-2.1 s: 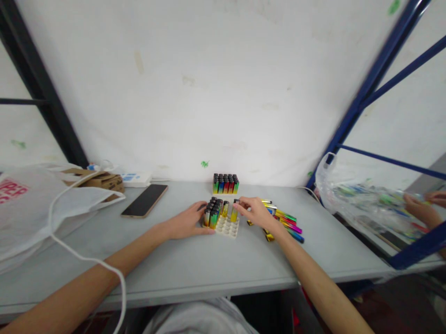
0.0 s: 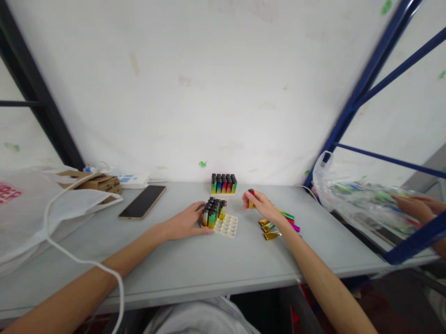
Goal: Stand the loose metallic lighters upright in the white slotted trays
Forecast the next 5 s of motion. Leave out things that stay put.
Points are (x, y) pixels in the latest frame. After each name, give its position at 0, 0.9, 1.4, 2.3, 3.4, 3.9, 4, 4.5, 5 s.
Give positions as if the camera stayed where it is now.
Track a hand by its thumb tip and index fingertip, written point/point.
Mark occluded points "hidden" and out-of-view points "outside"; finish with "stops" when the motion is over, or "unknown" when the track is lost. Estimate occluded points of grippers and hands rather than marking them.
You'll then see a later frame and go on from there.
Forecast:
red and gold lighter: (251, 199) (246, 202) (241, 201) (226, 213) (222, 214) stops
magenta and gold lighter: (293, 226) (293, 226) (293, 226) (293, 226) (293, 226) (293, 226) (293, 226) (266, 194) (247, 195)
right hand: (246, 193)/(245, 202) (239, 200)/(245, 209) (235, 200)/(237, 206) (224, 215)/(230, 215) (275, 191)/(282, 209) (290, 223)/(293, 223) (290, 226)/(294, 228) (272, 194)/(270, 194) (242, 189)/(241, 194)

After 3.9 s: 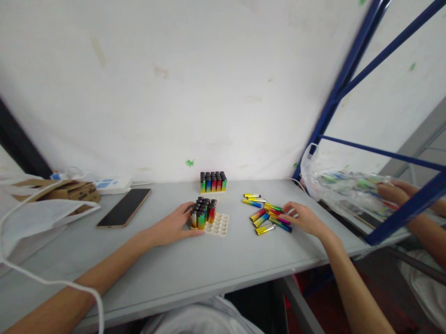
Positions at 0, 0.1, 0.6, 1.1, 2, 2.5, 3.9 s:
magenta and gold lighter: (281, 219) (283, 219) (254, 190) (234, 192) (230, 201) (228, 199) (210, 218)
right hand: (280, 216)/(283, 215) (280, 219)/(284, 219) (261, 188)/(260, 189) (230, 186)/(230, 191) (223, 200)/(232, 208) (220, 199)/(226, 207) (242, 189)/(256, 207)

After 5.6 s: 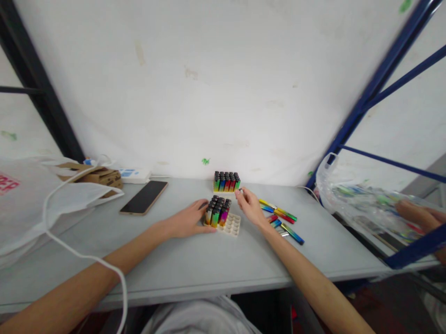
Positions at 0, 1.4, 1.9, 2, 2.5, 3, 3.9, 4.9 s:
silver and gold lighter: (241, 193) (241, 219) (224, 221) stops
blue and gold lighter: (267, 210) (267, 210) (267, 210) (267, 210) (267, 210) (267, 210) (254, 199) (246, 201)
right hand: (235, 191)/(240, 200) (232, 209)/(246, 218) (224, 219)/(234, 227) (222, 220)/(232, 226) (220, 225)/(232, 234) (262, 199)/(262, 201) (246, 190)/(247, 197) unknown

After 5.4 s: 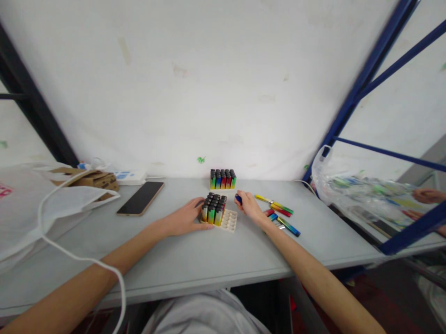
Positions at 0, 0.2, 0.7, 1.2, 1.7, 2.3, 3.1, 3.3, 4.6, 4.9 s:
blue and gold lighter: (239, 199) (237, 194) (230, 203) (229, 205) (229, 205) (229, 205) (229, 205) (229, 205) (229, 205) hidden
gold and silver lighter: (263, 199) (263, 199) (263, 199) (263, 199) (260, 197) (253, 185) (240, 193) (241, 194) (240, 201) (230, 208)
right hand: (236, 189)/(238, 203) (236, 187)/(232, 193) (230, 203)/(232, 199) (248, 196)/(247, 194) (261, 198)/(262, 198) (253, 182)/(253, 181) (234, 189)/(242, 203) (235, 189)/(241, 203) (236, 193)/(238, 201) (230, 203)/(229, 200)

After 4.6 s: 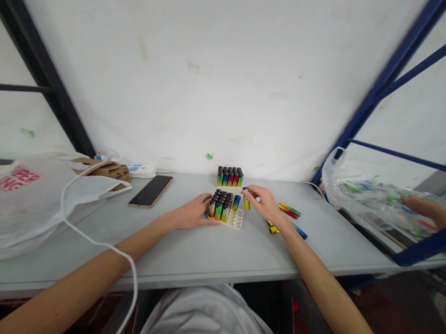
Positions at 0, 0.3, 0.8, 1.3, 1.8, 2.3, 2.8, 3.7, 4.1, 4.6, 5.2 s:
gold and silver lighter: (247, 199) (236, 205) stops
red and gold lighter: (289, 212) (289, 212) (289, 212) (289, 212) (280, 202) (276, 185) (255, 190) (251, 191) (245, 215) (256, 222) (251, 199)
right hand: (243, 191)/(245, 199) (237, 201)/(236, 198) (249, 189)/(247, 188) (280, 202)/(281, 201) (277, 203)/(276, 206) (274, 172)/(271, 183) (244, 185)/(251, 196) (242, 189)/(244, 194) (245, 189)/(249, 199) (247, 223)/(244, 216) (250, 207)/(247, 202)

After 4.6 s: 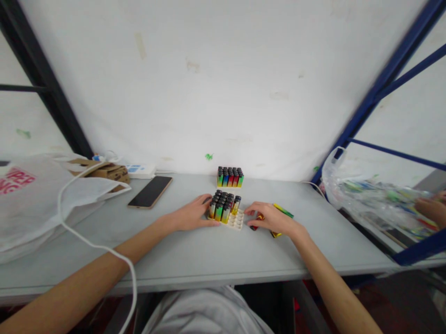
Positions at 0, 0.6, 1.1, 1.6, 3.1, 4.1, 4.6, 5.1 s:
red and gold lighter: (256, 223) (251, 200) (251, 194) (253, 196) (234, 210) stops
blue and gold lighter: (300, 230) (300, 230) (300, 230) (300, 230) (300, 230) (271, 194) (273, 186) (259, 192)
right hand: (247, 223)/(245, 217) (251, 207)/(247, 202) (245, 190)/(248, 200) (243, 193)/(249, 203) (292, 205)/(293, 209) (264, 185)/(259, 187) (266, 181)/(267, 189) (255, 180)/(257, 196)

